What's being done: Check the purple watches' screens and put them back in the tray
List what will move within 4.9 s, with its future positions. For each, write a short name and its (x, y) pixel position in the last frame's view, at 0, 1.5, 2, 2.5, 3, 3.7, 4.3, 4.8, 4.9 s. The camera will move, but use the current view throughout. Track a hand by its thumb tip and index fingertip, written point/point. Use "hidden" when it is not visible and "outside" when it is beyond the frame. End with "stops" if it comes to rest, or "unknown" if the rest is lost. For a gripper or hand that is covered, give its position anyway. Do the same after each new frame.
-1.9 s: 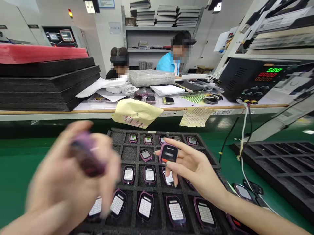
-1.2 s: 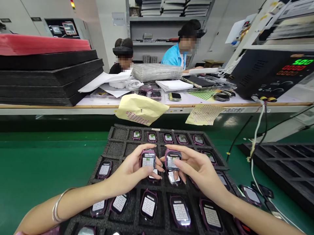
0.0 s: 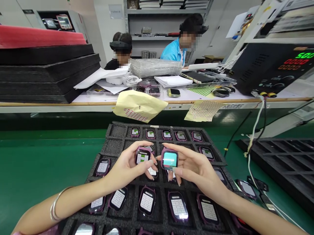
purple smartwatch: (143, 157) (141, 155) (140, 157) (111, 136) (115, 131) (119, 132) stops
purple smartwatch: (170, 159) (170, 159) (169, 156) (130, 141) (129, 147) stops
purple smartwatch: hidden hidden hidden hidden (166, 150) (168, 146) (172, 154) (174, 156) (174, 157)
left hand: (153, 161)/(153, 144) (151, 159)/(152, 143) (152, 166)/(150, 141) (123, 141)/(120, 125) (123, 134)/(124, 127) (153, 157)/(145, 146) (157, 158)/(158, 141) (156, 156)/(159, 142) (157, 152)/(160, 144)
right hand: (171, 166)/(164, 144) (173, 167)/(165, 144) (167, 166)/(162, 141) (129, 149)/(128, 137) (157, 151)/(153, 142) (164, 153)/(164, 140) (168, 163)/(166, 145) (175, 163)/(168, 143) (176, 161)/(168, 145)

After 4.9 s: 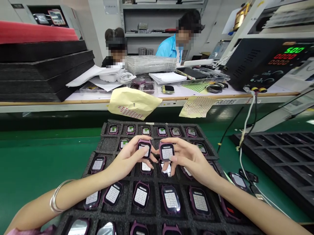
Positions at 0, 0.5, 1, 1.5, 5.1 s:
purple smartwatch: (167, 152) (170, 155) (172, 155) (173, 158) (173, 151)
left hand: (150, 147)/(153, 140) (148, 157)/(153, 139) (148, 157)/(153, 142) (147, 155)/(151, 141) unknown
right hand: (168, 155)/(161, 141) (170, 150)/(164, 144) (173, 149)/(166, 144) (170, 154)/(166, 147) (177, 157)/(171, 136)

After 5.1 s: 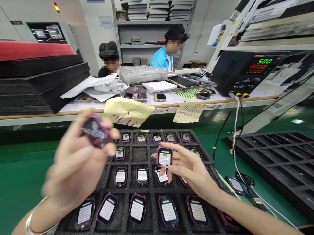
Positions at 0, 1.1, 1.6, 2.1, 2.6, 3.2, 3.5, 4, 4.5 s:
right hand: (169, 164)/(162, 143) (166, 163)/(161, 143) (170, 165)/(162, 145) (168, 167)/(162, 145) (169, 165)/(163, 148) (170, 164)/(162, 147) (166, 158)/(163, 151) (166, 166)/(161, 146) (167, 159)/(162, 151)

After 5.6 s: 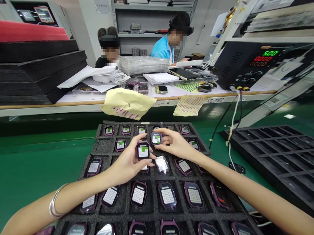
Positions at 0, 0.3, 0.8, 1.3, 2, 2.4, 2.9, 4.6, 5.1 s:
purple smartwatch: (143, 150) (142, 143) hidden hidden hidden hidden hidden (141, 147) (141, 147)
purple smartwatch: (156, 138) (160, 147) hidden hidden hidden (164, 144) stops
purple smartwatch: hidden hidden (177, 148) (177, 144) (150, 142) (152, 146) (150, 146) hidden hidden
purple smartwatch: (193, 144) (193, 144) (193, 144) (198, 145) (167, 143) (172, 146) (174, 146) hidden hidden
left hand: (153, 159)/(149, 135) (148, 149)/(147, 138) (173, 149)/(173, 143) (179, 152)/(180, 142) (153, 155)/(156, 134) (157, 146)/(159, 138) (153, 147)/(157, 135) unknown
right hand: (156, 147)/(152, 133) (162, 152)/(157, 139) (199, 153)/(194, 142) (196, 152)/(195, 142) (165, 149)/(163, 132) (172, 140)/(167, 136) (174, 143)/(169, 134) unknown

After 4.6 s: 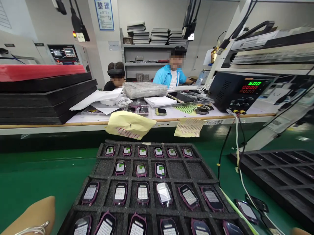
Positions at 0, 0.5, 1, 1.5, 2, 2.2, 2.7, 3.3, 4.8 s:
purple smartwatch: hidden hidden hidden (149, 169) (147, 171) (146, 171) (147, 172) (147, 172) (179, 173)
purple smartwatch: hidden hidden (172, 165) (174, 169) (171, 170) (171, 170) (174, 172) (171, 174) (199, 175)
purple smartwatch: (188, 196) (188, 196) (188, 196) (188, 196) (188, 196) (188, 196) (188, 196) (188, 196) (189, 203)

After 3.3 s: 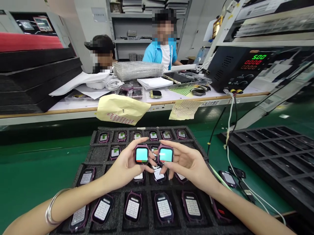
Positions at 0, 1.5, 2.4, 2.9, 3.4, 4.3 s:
purple smartwatch: (142, 155) (174, 153) hidden hidden hidden hidden
purple smartwatch: (166, 155) (193, 153) hidden hidden hidden hidden
purple smartwatch: (180, 175) (189, 179) (159, 167) (144, 157) (143, 157) (144, 162)
purple smartwatch: hidden (185, 171) (172, 149) (165, 149) (166, 156) (167, 156)
left hand: (151, 162)/(150, 138) (184, 183)/(177, 171) (162, 179)/(166, 154) (143, 165)/(151, 146) (143, 161)/(149, 145) (148, 162)/(153, 152)
right hand: (165, 164)/(160, 140) (206, 187)/(200, 169) (182, 165)/(179, 142) (165, 152)/(162, 139) (169, 153)/(164, 146) (166, 153)/(163, 147)

